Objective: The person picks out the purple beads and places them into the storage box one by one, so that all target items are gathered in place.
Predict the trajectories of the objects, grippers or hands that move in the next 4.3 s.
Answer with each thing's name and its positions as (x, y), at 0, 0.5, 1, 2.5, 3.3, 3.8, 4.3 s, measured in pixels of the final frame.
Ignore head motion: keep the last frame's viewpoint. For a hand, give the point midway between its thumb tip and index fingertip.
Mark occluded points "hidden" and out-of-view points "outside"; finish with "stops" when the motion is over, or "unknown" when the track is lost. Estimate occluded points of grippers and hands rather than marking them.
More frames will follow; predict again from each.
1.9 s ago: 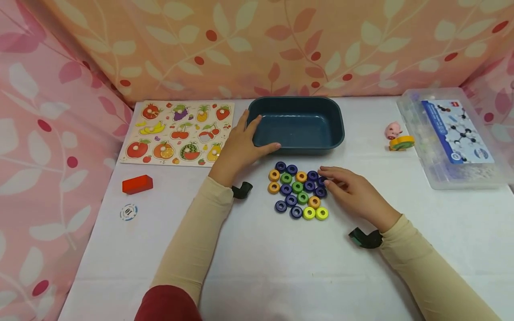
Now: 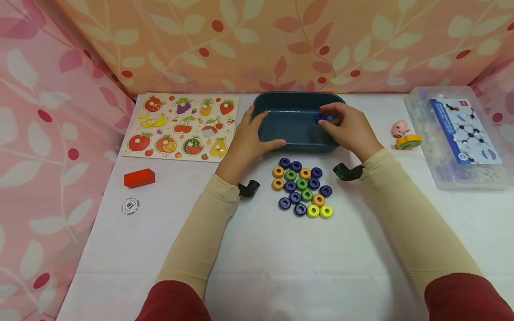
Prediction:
purple ring bead: (320, 118) (308, 122) stops
purple ring bead: (316, 172) (316, 172) (316, 172) (317, 172) (313, 114) stops
right hand: (320, 113) (306, 116) (308, 117) (316, 173) (310, 111) (314, 110) (327, 166)

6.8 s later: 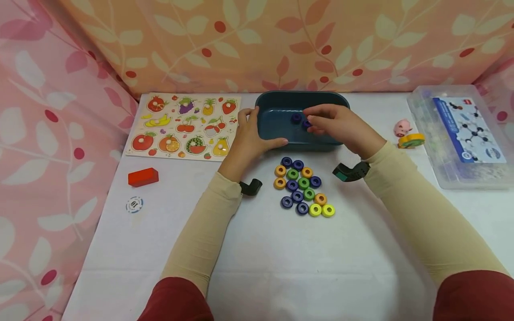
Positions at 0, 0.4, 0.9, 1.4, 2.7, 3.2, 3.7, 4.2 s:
purple ring bead: (316, 182) (316, 182) (314, 181) (318, 180) (295, 124) stops
right hand: (307, 115) (315, 162) (313, 180) (316, 180) (299, 115) (309, 149) (297, 164) (297, 165)

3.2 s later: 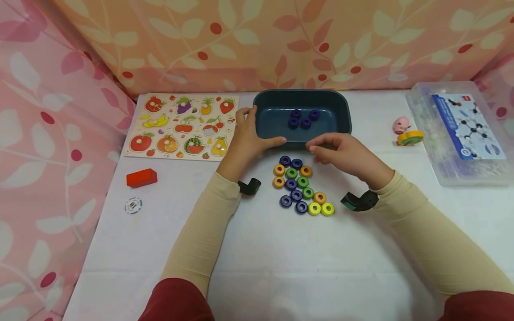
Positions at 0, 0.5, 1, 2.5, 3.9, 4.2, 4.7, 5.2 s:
purple ring bead: (296, 163) (296, 163) (296, 163) hidden (319, 126) stops
purple ring bead: (284, 160) (284, 160) (284, 160) (284, 160) (296, 162) (297, 163) (288, 129) (277, 123)
right hand: (307, 148) (295, 163) (295, 164) (309, 124) (292, 164) (293, 163) (289, 122) (289, 113)

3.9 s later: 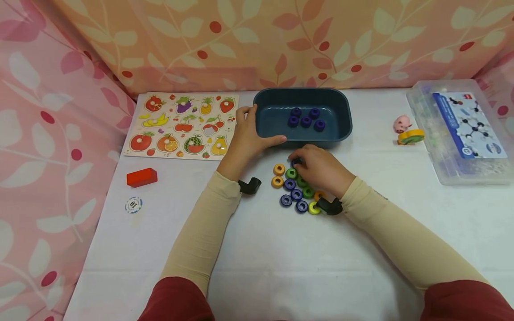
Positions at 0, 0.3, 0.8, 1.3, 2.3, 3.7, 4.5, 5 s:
purple ring bead: (296, 161) (297, 162) (288, 128) (277, 122) stops
purple ring bead: (286, 200) (286, 200) (286, 200) (286, 200) (286, 200) (282, 111) stops
right hand: (293, 163) (293, 162) (289, 122) (289, 112) (284, 205) (288, 106) (293, 178) (287, 188)

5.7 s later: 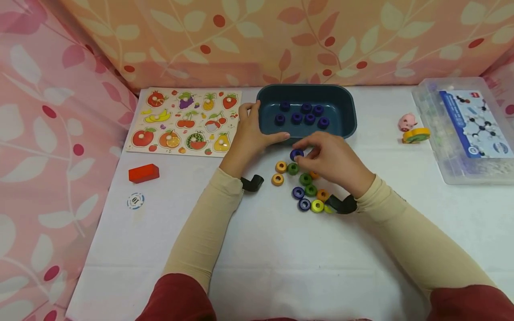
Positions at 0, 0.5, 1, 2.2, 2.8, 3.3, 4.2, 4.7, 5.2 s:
purple ring bead: (296, 155) (295, 107) stops
purple ring bead: (298, 193) (298, 193) (298, 193) (298, 188) (317, 126) (306, 126) stops
purple ring bead: (304, 204) (304, 204) (304, 204) (304, 204) (304, 204) (304, 204) (304, 204) (302, 205) (303, 142)
right hand: (294, 156) (300, 95) (305, 116) (294, 189) (315, 126) (305, 120) (305, 190) (298, 211) (300, 148)

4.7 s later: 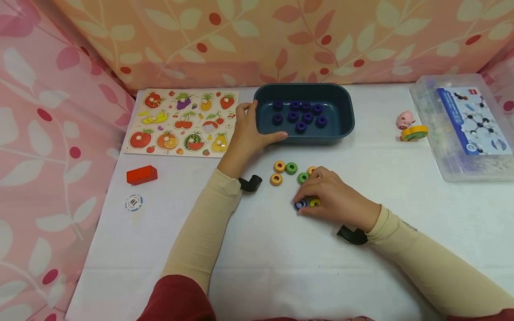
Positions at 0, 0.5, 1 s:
purple ring bead: (300, 205) (301, 142) (289, 108)
right hand: (296, 211) (297, 147) (287, 107)

